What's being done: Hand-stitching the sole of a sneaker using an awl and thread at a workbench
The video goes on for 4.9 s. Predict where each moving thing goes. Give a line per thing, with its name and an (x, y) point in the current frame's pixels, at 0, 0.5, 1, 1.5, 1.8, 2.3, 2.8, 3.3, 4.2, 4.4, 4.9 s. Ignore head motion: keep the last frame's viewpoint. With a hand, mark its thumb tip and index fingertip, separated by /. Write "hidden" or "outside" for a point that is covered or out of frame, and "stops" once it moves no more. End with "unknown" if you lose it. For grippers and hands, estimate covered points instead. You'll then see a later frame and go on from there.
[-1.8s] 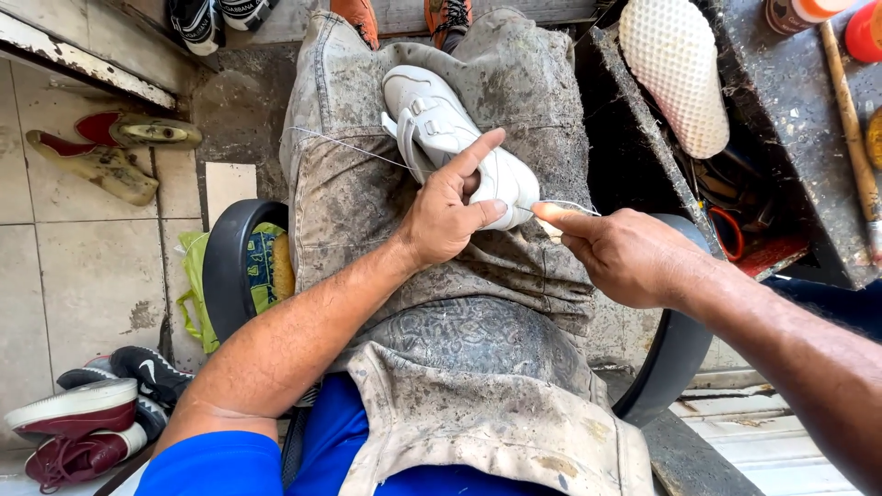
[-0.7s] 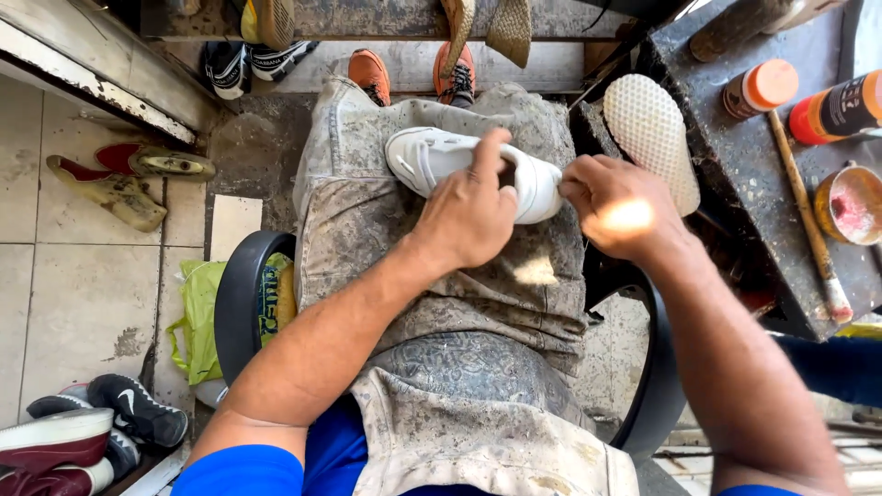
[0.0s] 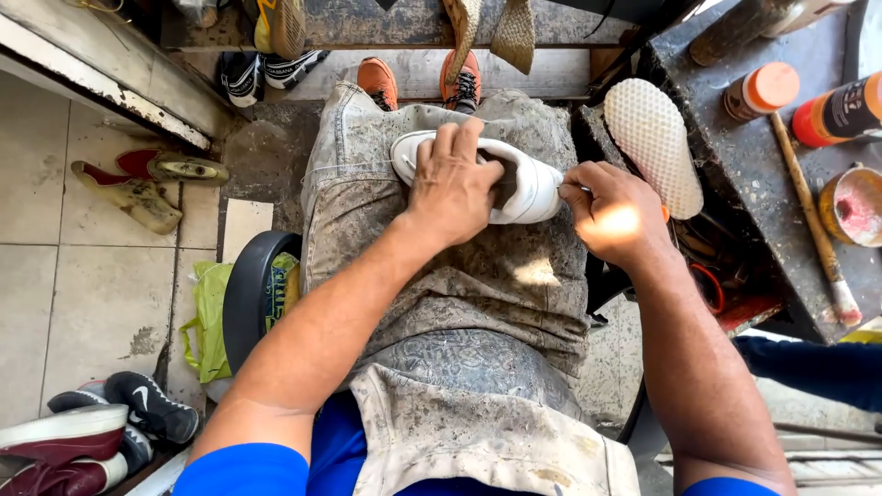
white strap sneaker: (485, 171) (479, 176) (477, 181) (473, 176) (476, 177) (469, 167) (468, 165) (475, 163) stops
orange-handled awl: (645, 207) (636, 206) (636, 213) (640, 207) (639, 206) (654, 218) (586, 276) (526, 326) (532, 334) stops
white stitching thread: hidden (479, 176) (470, 180) (420, 168) (405, 158) (350, 212) (350, 212) (350, 212) (605, 217) (583, 181) (591, 176)
left hand: (487, 186)/(487, 184) (475, 168)/(459, 112) (426, 143)/(427, 125) (357, 172)/(356, 162) (350, 138)/(360, 145) (538, 239)/(504, 211) (524, 217)/(500, 207) (527, 221)/(499, 197) (528, 221)/(491, 205) (530, 222)/(495, 206) (531, 234)/(494, 197)
right hand: (563, 186)/(568, 187) (568, 190)/(565, 186) (558, 195)/(558, 189) (566, 193)/(564, 187) (563, 191)/(560, 185) (558, 191)/(566, 194) (549, 202)/(562, 189) (505, 303)/(526, 260) (690, 282)/(689, 272) (588, 224)/(607, 178) (662, 159)/(722, 122)

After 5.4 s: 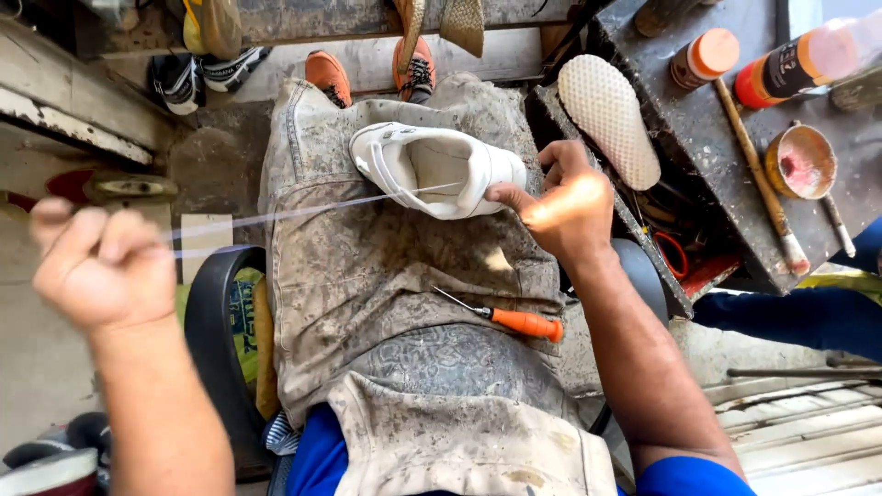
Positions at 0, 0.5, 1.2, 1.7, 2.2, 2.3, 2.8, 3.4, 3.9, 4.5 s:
white strap sneaker: (438, 171) (437, 180) (438, 171) (438, 175) (436, 176) (436, 178) (432, 178) (427, 181) (445, 210) (435, 208)
orange-handled awl: (511, 318) (511, 318) (560, 270) (548, 263) (575, 232) (571, 226) (563, 230) (595, 209) (621, 192) (622, 199)
white stitching thread: (317, 209) (540, 193) (540, 193) (540, 193) (540, 193) (540, 193) (540, 193) (540, 193) (455, 193) (375, 189)
left hand: (131, 221)/(88, 213) (248, 216)/(176, 176) (500, 210)/(481, 153) (502, 211)/(480, 161) (484, 218)/(490, 168) (482, 220)/(492, 167) (484, 218)/(485, 154) (485, 215)/(481, 146) (450, 195)/(465, 175) (319, 190)/(320, 197)
right hand: (488, 196)/(537, 172) (503, 273)/(530, 248) (554, 278)/(543, 241) (547, 262)/(531, 235) (582, 231)/(538, 218) (592, 233)/(542, 217) (567, 229)/(520, 216) (523, 226)/(508, 223) (533, 197)/(542, 191) (536, 195)/(540, 190)

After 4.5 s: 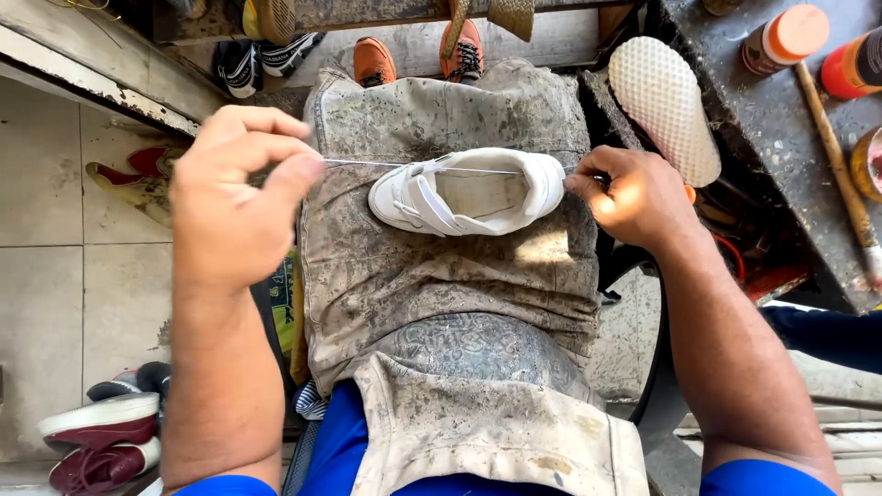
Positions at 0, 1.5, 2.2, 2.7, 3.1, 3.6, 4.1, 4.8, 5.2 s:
white strap sneaker: (469, 192) (462, 179) (467, 178) (468, 178) (466, 179) (469, 181) (473, 179) (483, 205) (474, 198)
orange-handled awl: (668, 192) (751, 155) (547, 316) stops
white stitching thread: (400, 165) (596, 167) (591, 176) (584, 188) (590, 182) (591, 216) (589, 152) (467, 203) (341, 229)
left hand: (346, 163)/(348, 171) (532, 221)/(513, 200) (532, 222)/(517, 196) (532, 220)/(517, 196) (531, 221)/(516, 197) (534, 220)/(521, 208) (529, 227)/(498, 218) (415, 203)/(407, 201) (169, 223)/(136, 202)
right hand: (574, 183)/(580, 179) (575, 188)/(643, 182) (626, 167)/(652, 164) (610, 187)/(635, 180) (607, 186)/(633, 181) (691, 256)/(677, 227) (596, 199)/(600, 155) (536, 224)/(566, 174) (525, 219)/(575, 217)

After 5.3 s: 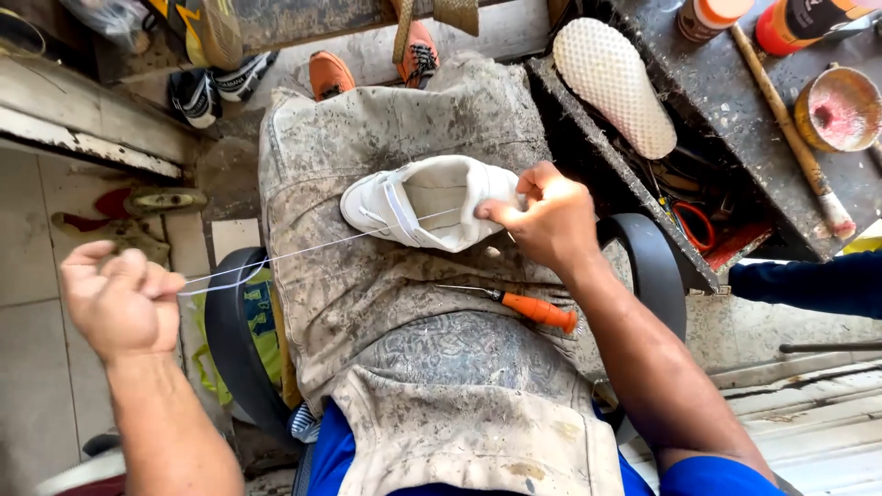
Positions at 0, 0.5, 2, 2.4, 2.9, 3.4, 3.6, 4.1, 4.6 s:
white strap sneaker: (431, 203) (437, 203) (438, 204) (433, 207) (427, 210) (425, 200) (425, 187) stops
orange-handled awl: (522, 303) hidden (575, 227) (552, 224) (543, 231) (601, 198) (625, 184) (612, 185) hidden
white stitching thread: (310, 248) (314, 163) (314, 163) (314, 163) (314, 163) (314, 163) (314, 163) (319, 163) (378, 161)
left hand: (131, 268)/(95, 250) (526, 238)/(513, 167) (509, 231)/(495, 186) (493, 233)/(485, 174) (488, 228)/(465, 154) (494, 218)/(472, 139) (457, 184)/(438, 111) (445, 176)/(443, 182) (301, 168)/(313, 170)
right hand: (485, 215)/(533, 192) (509, 314)/(512, 299) (590, 244)/(553, 214) (585, 244)/(536, 220) (555, 235)/(525, 230) (537, 220)/(529, 220) (536, 188)/(540, 177) (519, 172)/(524, 160) (523, 172)/(522, 160)

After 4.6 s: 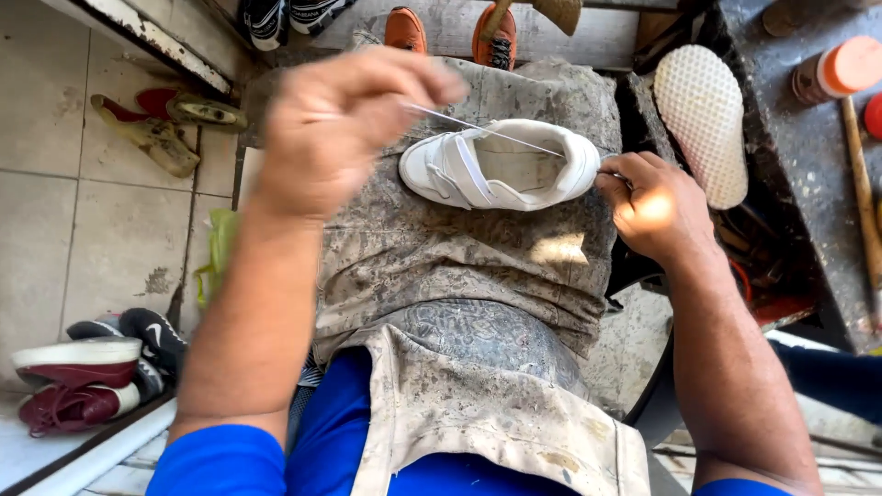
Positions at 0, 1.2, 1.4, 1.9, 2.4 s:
orange-handled awl: hidden hidden (787, 197) (708, 223) (691, 219)
white stitching thread: (480, 128) (377, 181) (635, 165) (635, 164) (632, 173)
left hand: (433, 110)/(444, 115) (567, 199)/(542, 192) (564, 194)/(544, 179) (566, 200)/(549, 180) (572, 211)/(549, 172)
right hand: (602, 183)/(602, 170) (588, 191)/(607, 178) (625, 179)/(694, 182) (675, 153)/(685, 134) (662, 156)/(676, 136)

